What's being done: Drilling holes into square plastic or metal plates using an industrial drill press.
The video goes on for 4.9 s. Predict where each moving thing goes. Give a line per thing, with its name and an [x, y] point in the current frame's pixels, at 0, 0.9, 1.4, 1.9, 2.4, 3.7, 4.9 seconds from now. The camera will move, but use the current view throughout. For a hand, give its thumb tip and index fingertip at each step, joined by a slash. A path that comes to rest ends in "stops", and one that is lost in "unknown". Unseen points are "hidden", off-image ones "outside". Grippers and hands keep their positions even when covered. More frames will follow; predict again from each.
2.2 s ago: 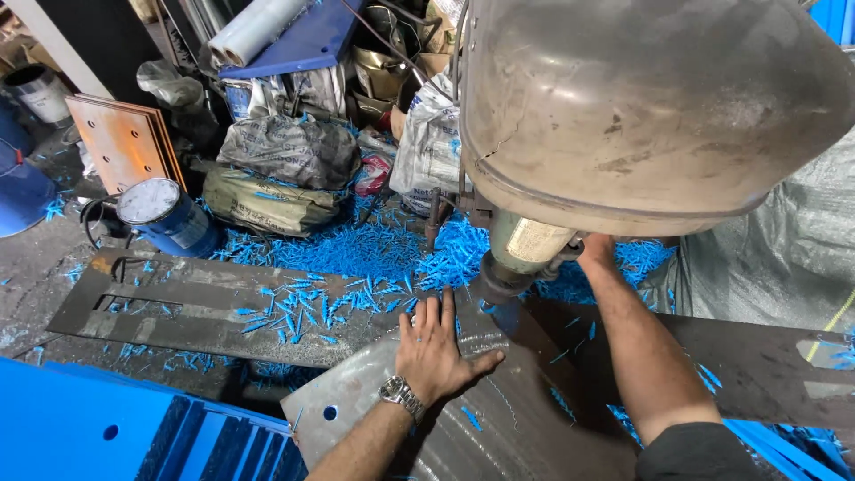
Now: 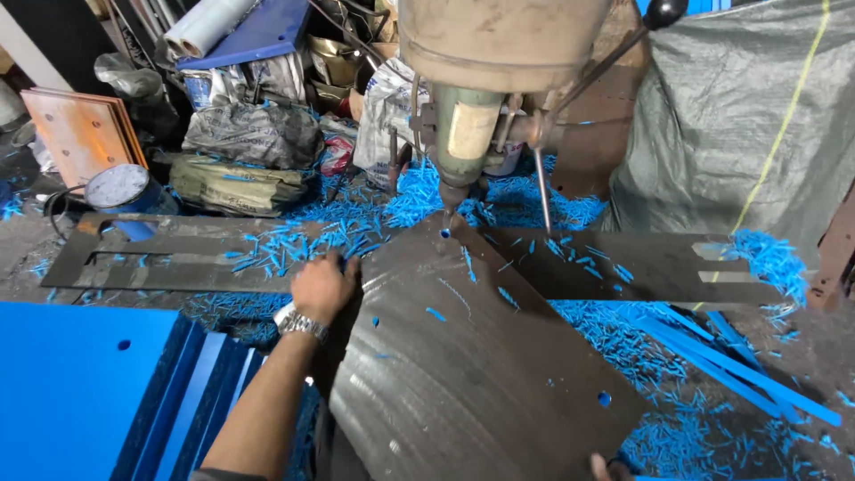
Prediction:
dark metal template plate with holes: [468, 367] [463, 404] [468, 415] [528, 412] outside [808, 334] [822, 381]
blue plastic plate with corner holes: hidden hidden hidden hidden [426, 375] [426, 375] [553, 444]
left hand: [356, 260]/[336, 264] [319, 473]/outside [305, 421]/[293, 427] [301, 420]/[298, 406] outside/[818, 339] [752, 329]/[762, 313] [531, 427]/[510, 391]
right hand: [605, 452]/[616, 454] [604, 365]/[605, 367] [601, 399]/[619, 398] [644, 408]/[649, 411] outside/[853, 425] [713, 378]/[694, 360] outside

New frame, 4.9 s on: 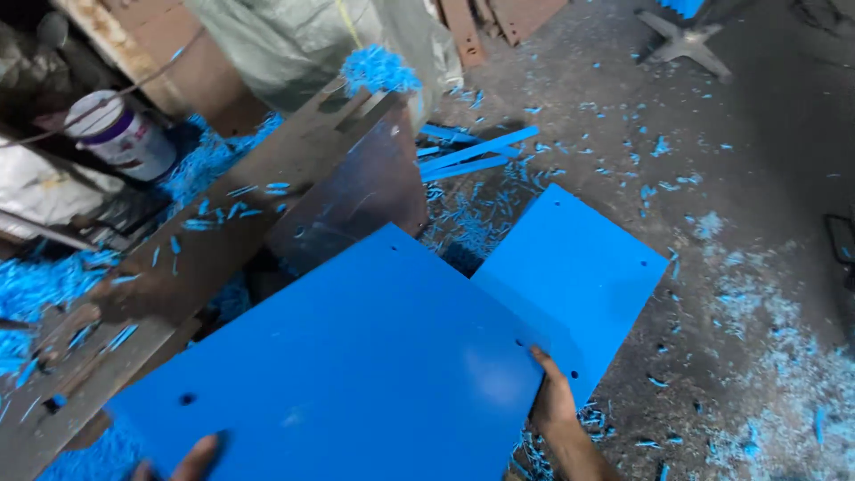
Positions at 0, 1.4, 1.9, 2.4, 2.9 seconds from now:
blue plastic plate with corner holes: [347, 381] [544, 313] [564, 301] hidden hidden
left hand: [232, 443]/[209, 424] [456, 330]/[461, 327] outside/[214, 474] outside outside
right hand: [536, 348]/[520, 343] [602, 366]/[626, 376] [513, 374]/[523, 324] unknown

